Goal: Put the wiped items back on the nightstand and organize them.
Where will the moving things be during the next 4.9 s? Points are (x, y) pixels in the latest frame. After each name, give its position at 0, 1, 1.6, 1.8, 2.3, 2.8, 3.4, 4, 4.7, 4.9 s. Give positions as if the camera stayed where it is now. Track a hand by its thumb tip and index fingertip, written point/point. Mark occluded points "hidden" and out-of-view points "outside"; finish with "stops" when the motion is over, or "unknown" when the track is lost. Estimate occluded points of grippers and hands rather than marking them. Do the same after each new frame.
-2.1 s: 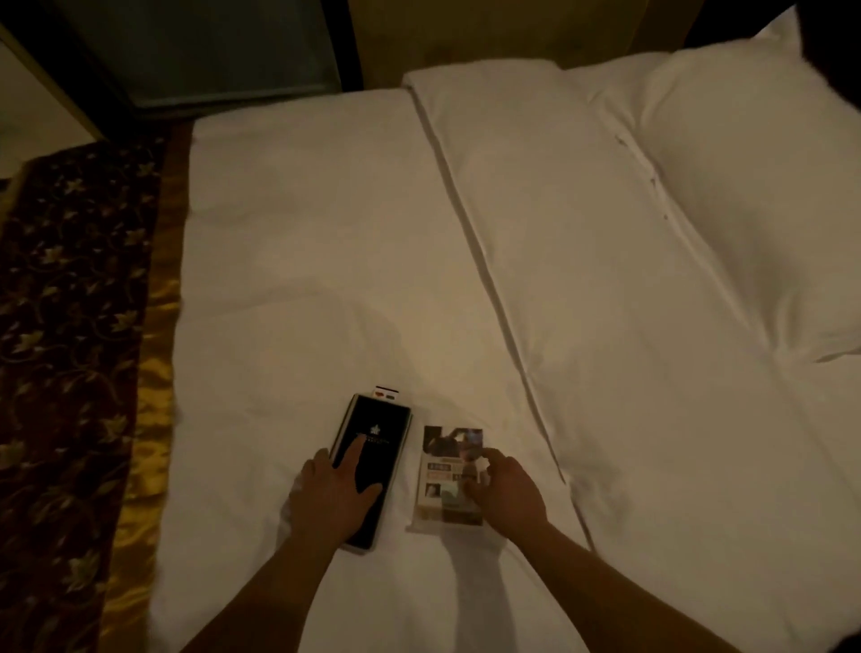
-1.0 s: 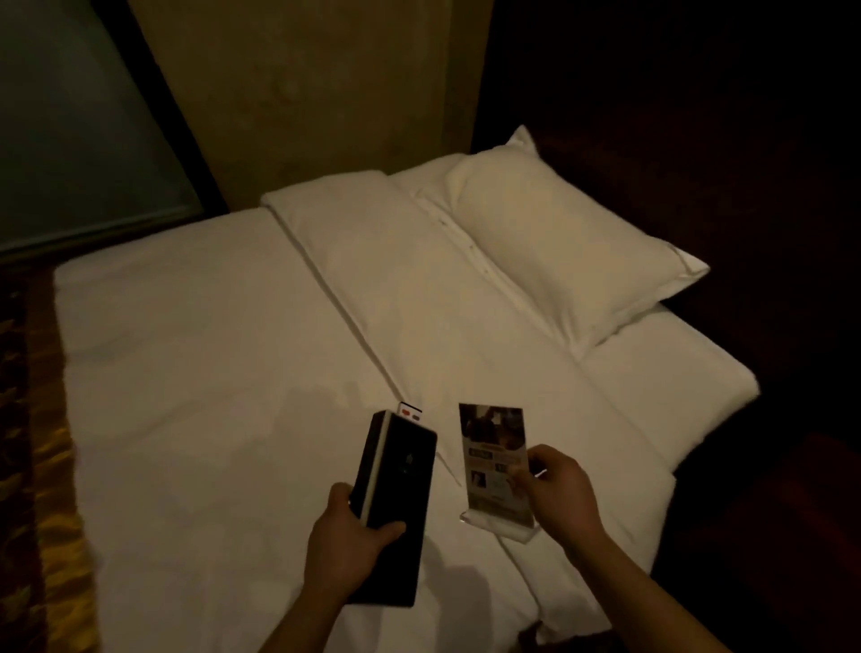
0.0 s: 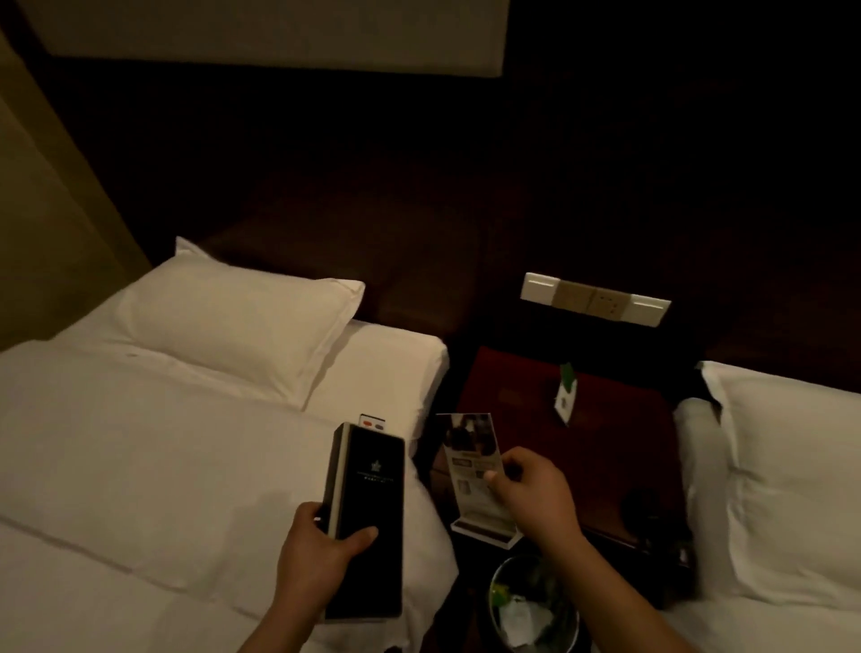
black leather hotel case: (366, 521) (514, 433) (511, 448) (515, 443) (521, 433) stops
clear acrylic advertising stand: (478, 478) (596, 418) (582, 421) (581, 416) (560, 383) (533, 354) (536, 362) stops
white card with green leaf: (566, 394) (566, 394) (566, 394) (566, 394) (566, 394) (566, 394) (582, 393) (587, 402) (596, 388) (592, 385)
left hand: (374, 532)/(332, 510) (524, 429)/(498, 415) (513, 443)/(500, 418) (519, 426)/(504, 417) (548, 370)/(556, 373) (523, 347)/(529, 347) (512, 386)/(521, 368) (512, 386)/(508, 382) stops
right hand: (486, 468)/(492, 477) (603, 419)/(606, 417) (590, 427)/(590, 423) (589, 421)/(589, 415) (572, 387)/(572, 382) (581, 389)/(580, 383) (575, 376)/(582, 372) (597, 396)/(581, 378) (611, 383)/(620, 361) (609, 382)/(610, 375)

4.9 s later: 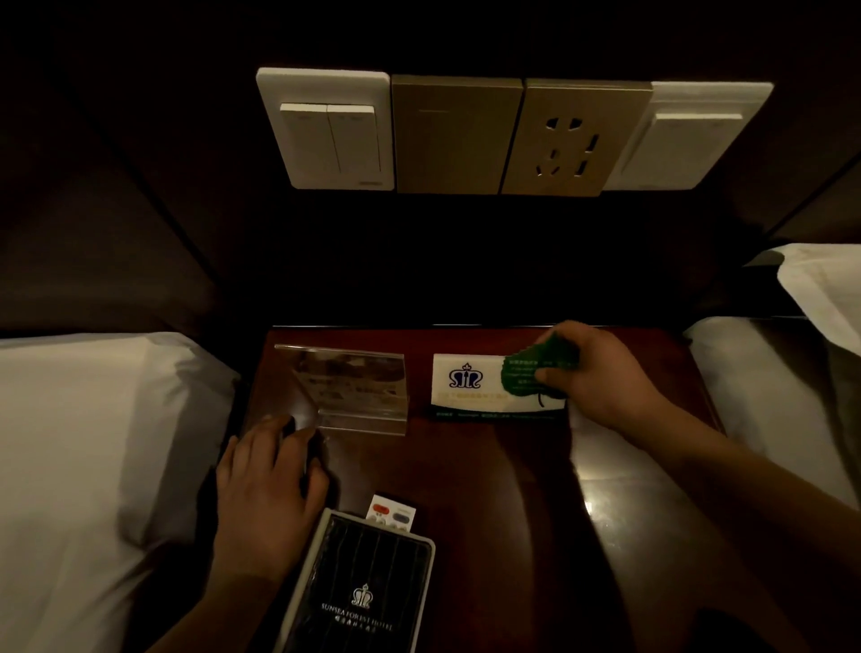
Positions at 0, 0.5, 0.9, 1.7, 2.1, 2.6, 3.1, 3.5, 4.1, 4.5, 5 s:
clear acrylic advertising stand: (351, 388) (351, 388) (351, 388) (351, 388) (345, 377) (292, 389) (314, 389) (319, 355) (310, 349) stops
white card with green leaf: (502, 382) (484, 365) (452, 378) (493, 370) (509, 367) (509, 367) (509, 367) (509, 367) (509, 367) (471, 376) (481, 349)
left hand: (313, 467)/(305, 443) (315, 463)/(308, 443) (309, 468)/(305, 444) (313, 467)/(307, 448) (305, 464)/(304, 448) (303, 450)/(299, 441) (284, 443)/(285, 465) (294, 448)/(284, 400) (312, 452)/(306, 409) (307, 456)/(300, 408) (320, 451)/(306, 405)
right hand: (538, 371)/(537, 351) (523, 341)/(534, 279) (432, 345)/(398, 285) (326, 384)/(304, 304) (329, 338)/(326, 338) (259, 351)/(268, 340) (346, 363)/(339, 340) (353, 355)/(363, 353) (355, 337)/(355, 318) (512, 352)/(522, 314) (515, 364)/(519, 338)

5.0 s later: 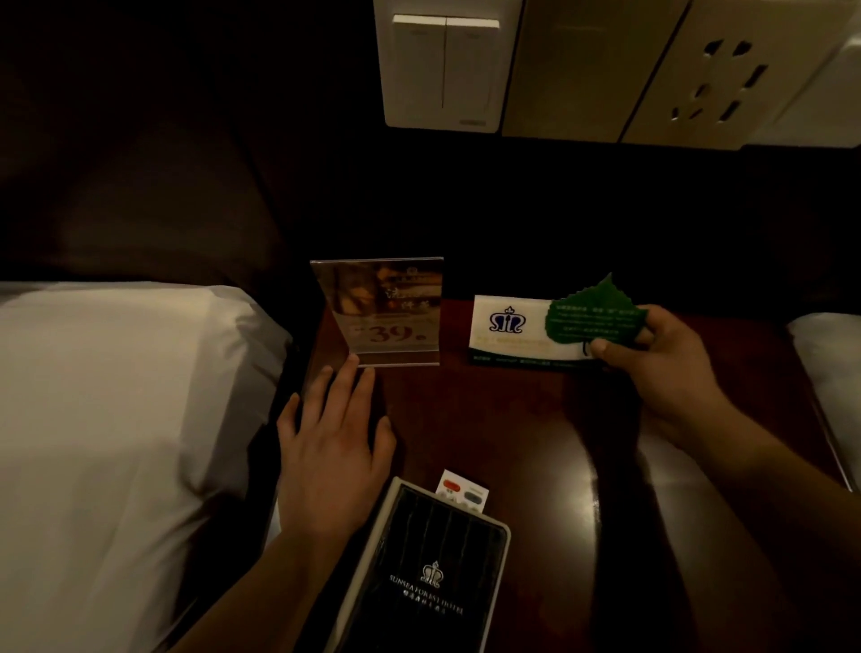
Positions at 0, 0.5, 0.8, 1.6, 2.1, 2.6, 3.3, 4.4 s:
black leather hotel case: (417, 621) (417, 621) (417, 621) (417, 621) (417, 621) (417, 621) outside (398, 648)
white card with green leaf: (552, 329) (522, 314) stops
left hand: (381, 419)/(366, 372) (379, 418)/(365, 375) (376, 418)/(365, 376) (377, 417)/(364, 374) (373, 418)/(360, 374) (298, 555)/(311, 525) outside outside/(297, 623)
right hand: (593, 346)/(601, 318) (562, 323)/(566, 297) (560, 323)/(566, 294) (557, 335)/(569, 298) (583, 366)/(606, 327) (525, 623)/(535, 581) outside/(453, 650) (405, 516)/(413, 463)

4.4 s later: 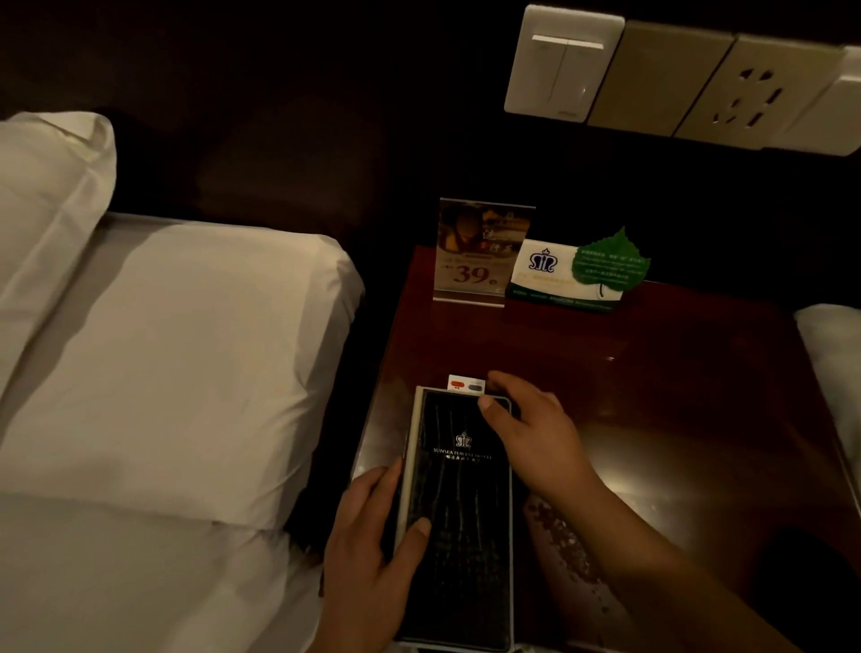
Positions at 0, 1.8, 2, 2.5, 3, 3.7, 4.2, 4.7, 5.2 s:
black leather hotel case: (457, 512) (434, 489) (434, 489) (434, 489) (434, 489) (434, 489) (434, 489) (445, 485) (446, 483)

